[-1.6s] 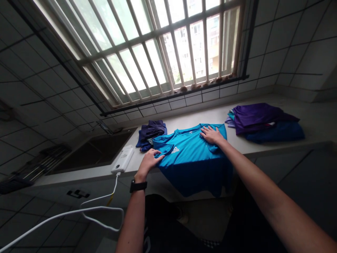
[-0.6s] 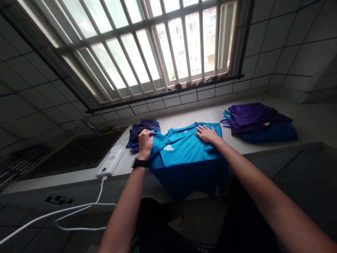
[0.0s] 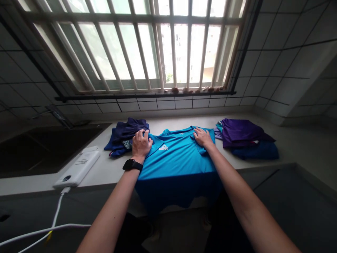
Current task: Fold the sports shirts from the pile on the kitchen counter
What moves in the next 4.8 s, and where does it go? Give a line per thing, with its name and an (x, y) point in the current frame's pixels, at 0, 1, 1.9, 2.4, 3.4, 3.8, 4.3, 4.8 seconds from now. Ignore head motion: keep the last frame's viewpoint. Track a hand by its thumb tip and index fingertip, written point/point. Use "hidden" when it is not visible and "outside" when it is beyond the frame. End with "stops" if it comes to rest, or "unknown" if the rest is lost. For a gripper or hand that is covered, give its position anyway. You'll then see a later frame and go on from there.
turquoise sports shirt with white print: (176, 165) (179, 165) (180, 167) (180, 179) (182, 174) (183, 168) (182, 157) (183, 160)
left hand: (149, 139)/(149, 131) (156, 145)/(162, 135) (160, 136)/(163, 132) (157, 172)/(164, 167) (161, 162)/(163, 160) (161, 155)/(168, 154) (161, 127)/(164, 125) (159, 161)/(163, 158)
right hand: (194, 133)/(193, 129) (201, 137)/(197, 130) (201, 138)/(196, 137) (210, 167)/(207, 167) (210, 157)/(209, 156) (206, 153)/(203, 154) (200, 129)/(197, 129) (206, 156)/(204, 156)

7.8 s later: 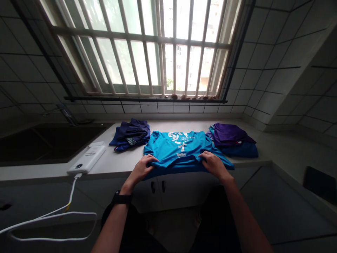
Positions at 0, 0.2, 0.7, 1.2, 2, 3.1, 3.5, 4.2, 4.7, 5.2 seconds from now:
turquoise sports shirt with white print: (180, 150) (181, 151) (182, 152) (175, 156) (182, 157) (177, 151) (177, 153) (178, 135) (178, 143) (178, 147)
left hand: (155, 165)/(158, 163) (153, 166)/(157, 164) (160, 167)/(158, 164) (180, 189)/(179, 189) (156, 159)/(157, 153) (153, 171)/(160, 166) (150, 166)/(155, 161) (157, 119)/(160, 119) (163, 130)/(160, 135) (163, 144)/(161, 139)
right hand: (205, 160)/(198, 155) (214, 162)/(212, 168) (201, 159)/(200, 153) (194, 148)/(189, 142) (186, 143)/(185, 139) (199, 168)/(189, 164) (204, 164)/(195, 160) (198, 121)/(192, 118) (198, 134)/(196, 133) (191, 148)/(190, 140)

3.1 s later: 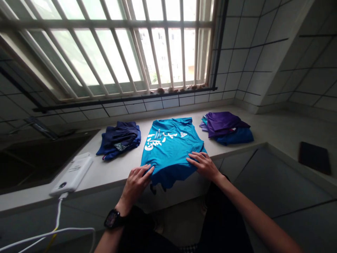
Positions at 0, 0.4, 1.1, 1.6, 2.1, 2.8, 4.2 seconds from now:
turquoise sports shirt with white print: (171, 149) (171, 151) (169, 132) (170, 140) (171, 144) (168, 130) (169, 139)
left hand: (148, 174)/(155, 168) (143, 170)/(148, 163) (142, 118)/(146, 117) (151, 129)/(149, 135) (154, 144)/(152, 139) (144, 111)/(137, 108) (159, 134)/(162, 130)
right hand: (196, 162)/(186, 160) (200, 157)/(190, 155) (188, 114)/(181, 111) (190, 128)/(188, 127) (185, 143)/(183, 135) (185, 111)/(183, 107) (180, 136)/(179, 131)

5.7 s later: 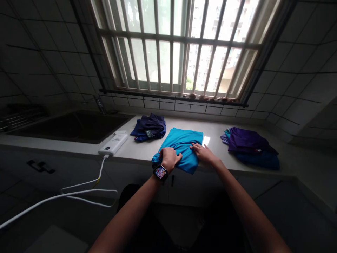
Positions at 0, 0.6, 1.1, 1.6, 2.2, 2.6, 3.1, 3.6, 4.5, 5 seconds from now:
turquoise sports shirt with white print: (182, 148) (183, 146) (182, 146) (181, 147) (179, 153) (182, 143) (180, 144) (174, 154) (145, 121) (149, 123)
left hand: (182, 151)/(176, 157) (171, 155)/(173, 149) (173, 156)/(174, 149) (173, 156)/(174, 149) (160, 172)/(170, 164) (166, 135)/(167, 131) (175, 148)/(176, 143) (164, 172)/(174, 157) (153, 138)/(154, 129) (156, 136)/(153, 127)
right hand: (194, 150)/(189, 147) (185, 167)/(175, 158) (187, 166)/(178, 158) (187, 167)/(178, 159) (198, 173)/(184, 169) (200, 133)/(193, 130) (185, 150)/(184, 145) (188, 152)/(188, 151) (149, 133)/(142, 131) unknown

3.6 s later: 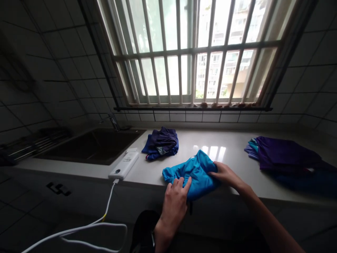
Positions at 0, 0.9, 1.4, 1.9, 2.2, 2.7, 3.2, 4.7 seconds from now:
turquoise sports shirt with white print: (193, 176) (153, 135) (163, 140) (164, 143) stops
purple sports shirt with pink sleeve: (289, 155) (289, 155) (289, 155) (289, 155) (289, 155) (288, 153) (269, 151) (225, 176)
left hand: (181, 197)/(191, 178) (165, 154)/(166, 144) (169, 152)/(165, 141) (169, 152)/(165, 141) (173, 151)/(167, 141) (210, 170)/(206, 167) (212, 173)/(208, 169) (208, 170)/(203, 172)
right hand: (208, 172)/(208, 170) (162, 152)/(155, 150) unknown

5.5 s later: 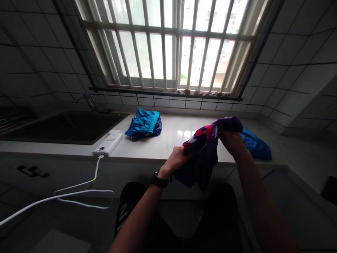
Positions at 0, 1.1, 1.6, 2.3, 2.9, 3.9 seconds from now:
purple sports shirt with pink sleeve: (203, 153) (181, 165) (193, 168) (175, 154) (168, 158) (180, 157)
left hand: (197, 153)/(194, 150) (168, 129)/(162, 141) (186, 152)/(184, 149) (159, 111)/(163, 112) (164, 117)/(165, 118) (161, 140)/(165, 137)
right hand: (216, 126)/(219, 128) (185, 144)/(188, 148) (192, 124)/(192, 128) (203, 132)/(205, 131) (192, 150)/(189, 142) (190, 147)/(187, 141)

